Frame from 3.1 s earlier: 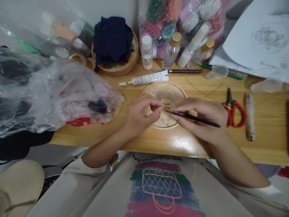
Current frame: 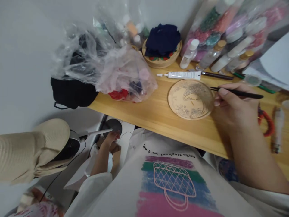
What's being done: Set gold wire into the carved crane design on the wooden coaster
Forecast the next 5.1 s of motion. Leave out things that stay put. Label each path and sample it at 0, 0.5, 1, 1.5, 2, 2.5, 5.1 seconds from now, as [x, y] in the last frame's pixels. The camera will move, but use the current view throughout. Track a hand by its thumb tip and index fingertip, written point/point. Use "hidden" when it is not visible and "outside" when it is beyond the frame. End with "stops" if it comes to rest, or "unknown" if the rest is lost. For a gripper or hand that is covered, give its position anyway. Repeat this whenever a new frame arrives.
black tweezers: [238, 93] [239, 92] [237, 93] [215, 101] [215, 101] [231, 84] [206, 111]
short gold wire piece: [192, 103] [192, 103] [192, 103] [192, 103] [192, 103] [192, 103] [187, 106]
left hand: [126, 131]/[125, 130] [132, 134]/[128, 135] [229, 156]/[233, 150] [229, 155]/[232, 155] [229, 154]/[233, 155] [230, 160]/[230, 157] [236, 120]/[236, 116]
right hand: [216, 91]/[223, 89] [217, 88]/[221, 87] [215, 91]/[217, 90] [201, 102]/[200, 100] [202, 101]/[200, 99] [217, 83]/[218, 79] [194, 114]/[193, 105]

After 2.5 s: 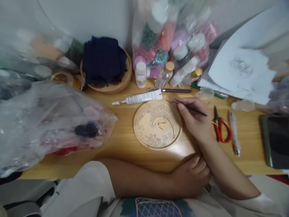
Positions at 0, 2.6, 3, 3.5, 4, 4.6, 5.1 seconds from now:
black tweezers: [191, 108] [175, 144] stops
short gold wire piece: [161, 127] [157, 134] stops
left hand: [209, 179]/[207, 169] [203, 136]/[203, 128] [208, 143]/[210, 137] [210, 142]/[211, 140] [203, 137]/[206, 135] [212, 141]/[211, 137] [208, 141]/[209, 138]
right hand: [178, 106]/[177, 103] [165, 145]/[161, 139] [166, 142]/[161, 136] [165, 145]/[161, 139] stops

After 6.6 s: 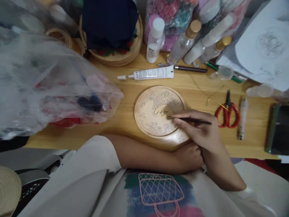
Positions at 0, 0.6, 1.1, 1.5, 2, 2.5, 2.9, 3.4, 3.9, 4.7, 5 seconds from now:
black tweezers: [189, 120] [209, 131] [175, 124] [169, 123] [170, 126] [173, 128] [176, 133] stops
right hand: [173, 121]/[172, 118] [195, 124]/[188, 124] [170, 121]/[168, 113] [176, 118]/[171, 118] [173, 119]/[170, 120] [170, 121]/[168, 120] [170, 123]/[163, 119] [164, 122]/[161, 119] stops

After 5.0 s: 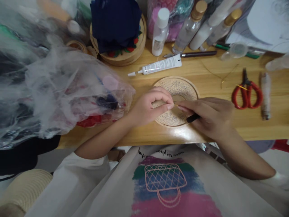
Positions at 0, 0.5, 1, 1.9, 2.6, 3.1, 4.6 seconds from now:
black tweezers: [196, 116] [199, 117] [198, 119] [198, 121] [198, 120] [201, 120] [201, 121]
right hand: [180, 108]/[178, 107] [183, 107]/[180, 109] [182, 110]/[178, 111] [183, 109]/[179, 111] [180, 110]/[180, 111] stops

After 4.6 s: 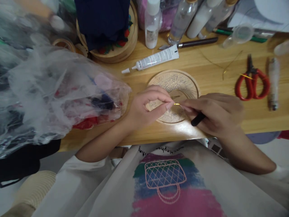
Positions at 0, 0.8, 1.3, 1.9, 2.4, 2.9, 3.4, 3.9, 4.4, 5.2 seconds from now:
black tweezers: [200, 117] [203, 117] [201, 117] [201, 115] [199, 115] [198, 115] [199, 113] [199, 112] [199, 113] [202, 109]

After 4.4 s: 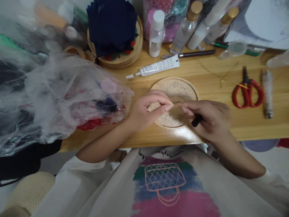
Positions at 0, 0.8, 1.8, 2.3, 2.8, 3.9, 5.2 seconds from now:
black tweezers: [198, 119] [201, 115] [198, 110] [197, 111] [195, 118] [194, 126] [201, 120]
short gold wire piece: [177, 105] [177, 105] [174, 107] [173, 106] [173, 108] [174, 112] [176, 111]
right hand: [182, 109]/[179, 110] [182, 107]/[182, 110] [175, 108]/[177, 112] [175, 107]/[176, 109] [177, 112]/[174, 113] [175, 117]/[170, 117] [176, 110]/[178, 113]

